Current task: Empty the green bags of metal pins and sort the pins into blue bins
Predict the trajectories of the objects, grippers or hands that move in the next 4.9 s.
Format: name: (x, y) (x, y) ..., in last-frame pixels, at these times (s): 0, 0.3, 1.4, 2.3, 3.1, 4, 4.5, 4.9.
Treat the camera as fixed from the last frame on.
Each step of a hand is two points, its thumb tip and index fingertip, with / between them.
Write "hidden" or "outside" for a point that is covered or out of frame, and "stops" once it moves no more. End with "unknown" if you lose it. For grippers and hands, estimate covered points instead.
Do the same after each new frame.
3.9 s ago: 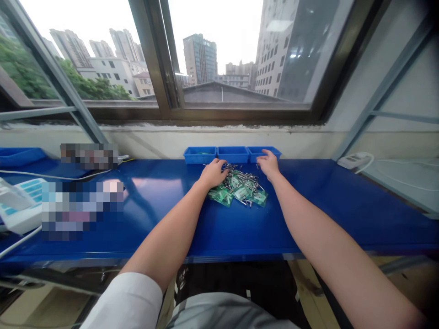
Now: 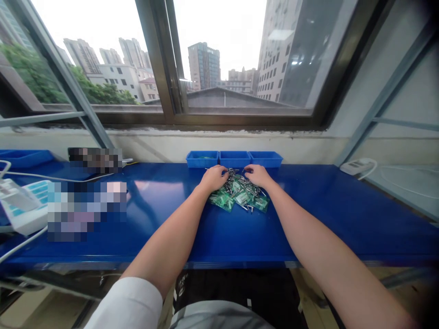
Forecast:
metal pin: hidden hidden hidden hidden (232, 170) (241, 168) (260, 169) hidden
right hand: (247, 174)/(243, 169) (244, 174)/(240, 170) (245, 177)/(243, 180) (244, 178)/(246, 179) (235, 172)/(234, 171) (247, 164)/(244, 165) (260, 164)/(263, 154) (256, 173)/(257, 169)

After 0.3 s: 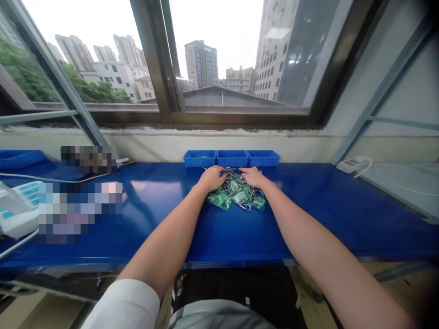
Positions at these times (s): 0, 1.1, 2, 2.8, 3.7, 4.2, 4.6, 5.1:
metal pin: hidden hidden hidden (230, 169) (239, 167) (258, 168) hidden hidden
right hand: (242, 173)/(238, 169) (243, 176)/(241, 179) (242, 177)/(244, 178) (233, 171)/(232, 170) (245, 163)/(242, 164) (258, 163)/(261, 153) (254, 172)/(255, 168) (256, 175)/(253, 172)

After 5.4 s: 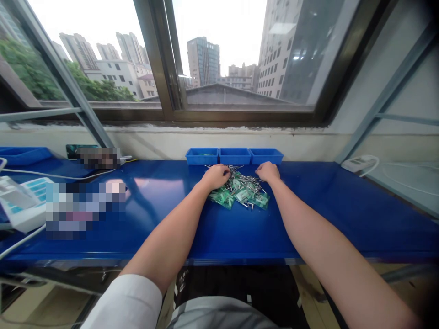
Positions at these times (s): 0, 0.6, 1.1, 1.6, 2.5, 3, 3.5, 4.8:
left hand: (229, 174)/(230, 174) (229, 174)/(230, 174) (235, 173)/(236, 170) (236, 172)/(236, 173) (232, 165)/(229, 159) (233, 170)/(230, 170) stops
right hand: (257, 172)/(257, 172) (257, 172)/(262, 172) (238, 169)/(237, 168) (236, 171)/(237, 170) (242, 167)/(242, 151) (240, 172)/(238, 167) (237, 170)/(238, 168) (235, 167)/(236, 173)

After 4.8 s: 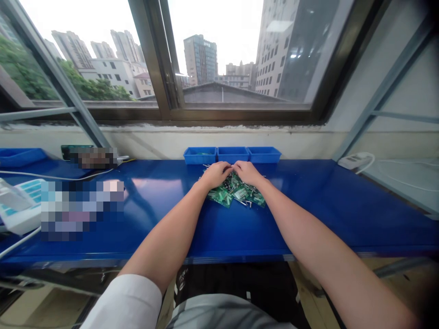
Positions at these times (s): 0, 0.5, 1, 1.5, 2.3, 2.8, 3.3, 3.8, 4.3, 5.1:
metal pin: (233, 165) (231, 166) (243, 158) hidden hidden hidden hidden hidden hidden hidden
right hand: (233, 166)/(234, 172) (232, 167)/(232, 168) (243, 157)/(243, 157) (249, 162)/(253, 151) (238, 172)/(237, 174) (236, 164)/(237, 166) (233, 167)/(234, 167) (238, 167)/(240, 151) (242, 170)/(241, 164) (239, 172)/(237, 174)

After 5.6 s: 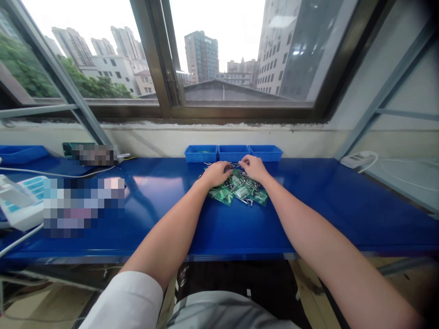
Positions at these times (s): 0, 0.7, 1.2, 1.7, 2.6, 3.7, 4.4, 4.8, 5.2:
right hand: (240, 163)/(240, 165) (238, 161)/(243, 167) (241, 162)/(238, 150) (237, 173)/(234, 169) (237, 166)/(236, 167) (236, 164)/(234, 164) (252, 164)/(259, 150) (253, 163)/(260, 150) (241, 166)/(246, 162)

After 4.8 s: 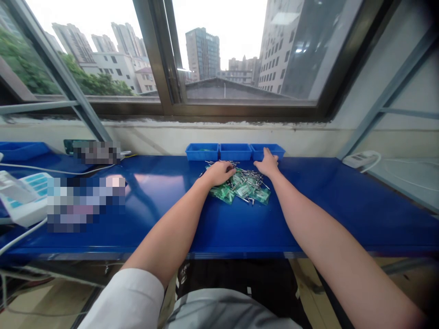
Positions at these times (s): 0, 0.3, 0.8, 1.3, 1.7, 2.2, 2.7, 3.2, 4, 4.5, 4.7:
pile of metal pins and green bags: (239, 184) (239, 184) (239, 184) (239, 184) (236, 177) stops
small green plastic bag: hidden hidden hidden hidden hidden (242, 168) (246, 153) (235, 156) (209, 149) stops
left hand: (236, 171)/(234, 171) (235, 170)/(233, 169) (235, 164)/(232, 162) (212, 197)/(205, 164) (234, 194)/(224, 164) (235, 170)/(226, 156) (234, 155)/(231, 151) (235, 158)/(229, 157) (217, 151)/(206, 137) (231, 162)/(228, 160) (232, 164)/(229, 163)
right hand: (255, 162)/(262, 148) (243, 165)/(247, 160) (252, 150)/(251, 155) (265, 202)/(271, 166) (240, 194)/(247, 164) (239, 164)/(240, 167) (244, 148)/(246, 155) (236, 159)/(235, 153) (243, 160)/(242, 157) (233, 167)/(237, 163) (234, 167)/(237, 164)

